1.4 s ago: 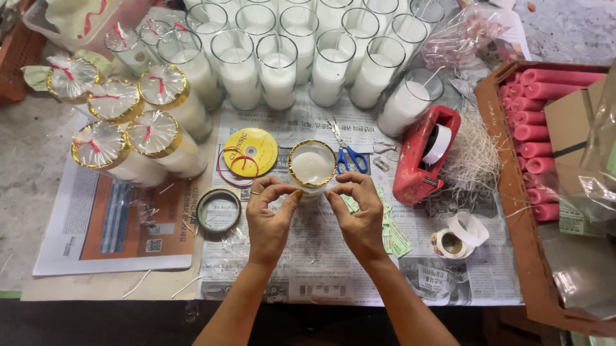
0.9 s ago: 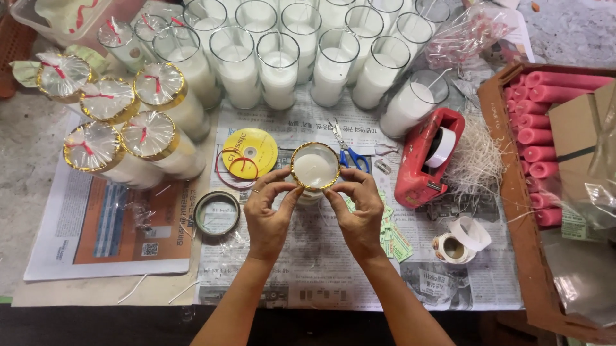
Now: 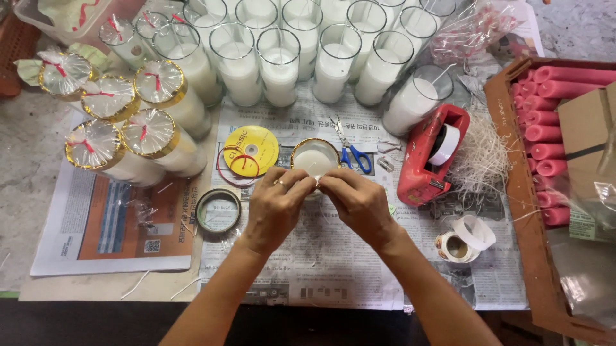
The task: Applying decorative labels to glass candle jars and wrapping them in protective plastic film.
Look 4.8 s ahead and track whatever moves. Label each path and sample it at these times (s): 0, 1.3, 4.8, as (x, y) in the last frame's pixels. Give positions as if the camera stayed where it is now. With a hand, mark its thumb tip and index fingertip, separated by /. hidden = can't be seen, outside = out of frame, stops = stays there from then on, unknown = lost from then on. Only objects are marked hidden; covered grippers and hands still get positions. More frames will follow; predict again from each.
left hand: (312, 181)/(314, 182) (274, 226)/(290, 211) unknown
right hand: (322, 182)/(316, 184) (325, 246)/(321, 230) outside

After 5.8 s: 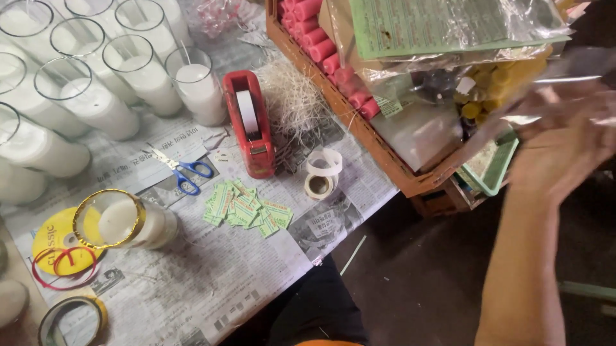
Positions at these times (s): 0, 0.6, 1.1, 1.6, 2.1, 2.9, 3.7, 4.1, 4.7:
clear plastic film sheet: (534, 101) (238, 301) (200, 334) outside outside outside (168, 313) outside (134, 330)
left hand: (150, 337)/(144, 321) (196, 306)/(197, 292) (167, 325)/(167, 324) outside outside (107, 324)/outside (212, 342)/outside (113, 321)/(109, 328) outside/(113, 317)
right hand: (590, 100)/(606, 97) (253, 260)/(237, 282) (231, 266)/(226, 274) outside (159, 339)/(170, 329) outside (183, 265)/(183, 261) outside (159, 320)/(134, 278)

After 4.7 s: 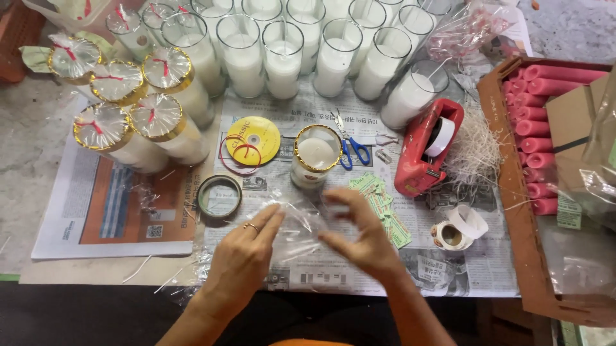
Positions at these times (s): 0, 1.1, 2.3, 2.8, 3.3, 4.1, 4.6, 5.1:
gold-rimmed glass candle jar: (315, 157) (331, 165) (308, 171) (306, 168) (297, 174) (297, 174) (303, 164) (310, 152)
clear plastic film sheet: (294, 231) (306, 216) (304, 196) (304, 184) (297, 166) (300, 146) (332, 179) (311, 140)
left hand: (261, 238)/(282, 210) (302, 212)/(298, 184) (276, 188)/(272, 163) (274, 166)/(266, 145) (260, 123)/(254, 104) (249, 115)/(265, 86) (349, 146)/(326, 156) (334, 66)/(320, 99)
right hand: (319, 237)/(326, 196) (342, 177)/(388, 139) (338, 158)/(343, 137) (335, 166)/(332, 159) (359, 150)/(356, 138) (355, 117)/(344, 112) (376, 190)/(369, 186) (348, 188)/(342, 182)

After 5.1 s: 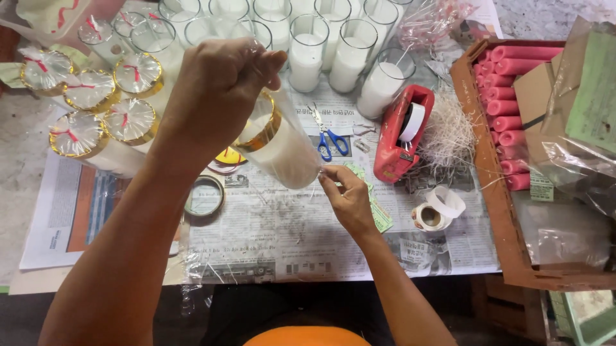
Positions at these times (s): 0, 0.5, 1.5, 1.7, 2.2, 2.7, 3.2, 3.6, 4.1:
gold-rimmed glass candle jar: (276, 142) (271, 159) (262, 179) (280, 174) stops
clear plastic film sheet: (274, 130) (258, 156) (249, 178) (267, 173) (272, 173) (270, 172) (268, 170) (280, 172) (282, 170)
roll of gold tape: (204, 196) (204, 196) (204, 196) (159, 199) (173, 197) (166, 203) (166, 198) stops
left hand: (281, 56)/(274, 88) (191, 97)/(213, 121) (175, 152)/(192, 165) (194, 143)/(207, 161) (225, 206)/(216, 174) (186, 158)/(195, 158) (188, 160)/(163, 144) (268, 173)/(265, 152) (263, 180)/(262, 162)
right hand: (322, 176)/(317, 171) (350, 167)/(346, 166) (321, 167)/(323, 166) (341, 166)/(342, 166) (345, 163)/(344, 162) (346, 163)/(345, 162) (348, 166)/(346, 164) (348, 170)/(346, 166) (312, 183)/(311, 162)

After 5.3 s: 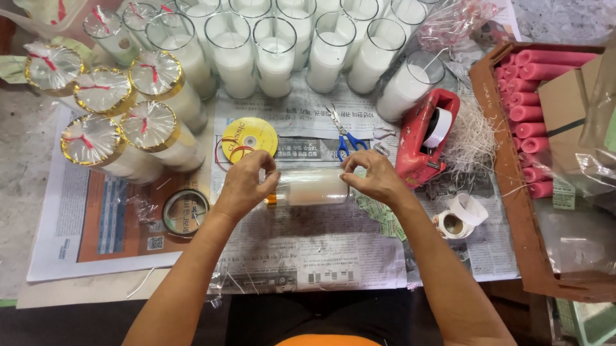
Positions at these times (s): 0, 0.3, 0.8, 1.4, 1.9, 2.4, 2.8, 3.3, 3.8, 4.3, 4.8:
gold-rimmed glass candle jar: (307, 187) (308, 185) (308, 182) (304, 172) stops
clear plastic film sheet: (304, 183) (306, 182) (308, 180) (304, 170) stops
left hand: (277, 176)/(274, 173) (277, 175)/(292, 174) (278, 200)/(288, 173) (276, 195)/(281, 165) (275, 195)/(282, 165) (272, 197)/(281, 165) (269, 196)/(280, 166) (271, 199)/(278, 163) (273, 199)/(279, 165) (273, 197)/(279, 164) (278, 201)/(271, 161)
right hand: (344, 178)/(349, 177) (351, 172)/(355, 176) (436, 164)/(433, 162) (446, 166)/(444, 167) (413, 184)/(416, 183) (337, 160)/(336, 153) (319, 149)/(326, 141) (443, 147)/(445, 145) (442, 171)/(439, 174) (424, 175)/(427, 181) (339, 188)/(338, 182)

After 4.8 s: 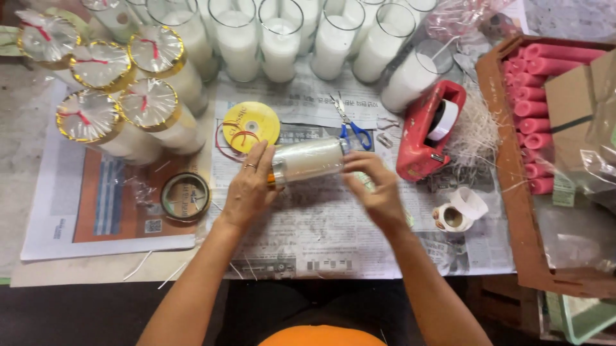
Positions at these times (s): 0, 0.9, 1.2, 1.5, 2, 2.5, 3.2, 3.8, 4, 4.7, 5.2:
gold-rimmed glass candle jar: (305, 161) (300, 164) (307, 164) (337, 149) (317, 148) (318, 145) (319, 145) (322, 149) (322, 148) (321, 149) (318, 144)
clear plastic film sheet: (305, 160) (290, 163) (307, 164) (337, 149) (317, 146) (319, 142) (320, 142) (323, 146) (322, 145) (322, 146) (319, 141)
left hand: (279, 188)/(274, 147) (283, 196)/(273, 147) (323, 149)/(305, 147) (346, 146)/(322, 127) (320, 170)/(301, 134) (324, 123)/(324, 117) (327, 144)/(320, 131) (328, 143)/(322, 134) (327, 142)/(322, 135) (325, 139)/(323, 136) (317, 136)/(320, 134)
right hand: (343, 176)/(342, 170) (287, 123)/(284, 120) (305, 192)/(307, 186) (317, 166)/(329, 154) (307, 176)/(331, 140) (318, 155)/(321, 150) (379, 127)/(378, 118) (446, 158)/(445, 163) (429, 172)/(429, 174) (409, 165)/(403, 160) (325, 151)/(330, 144)

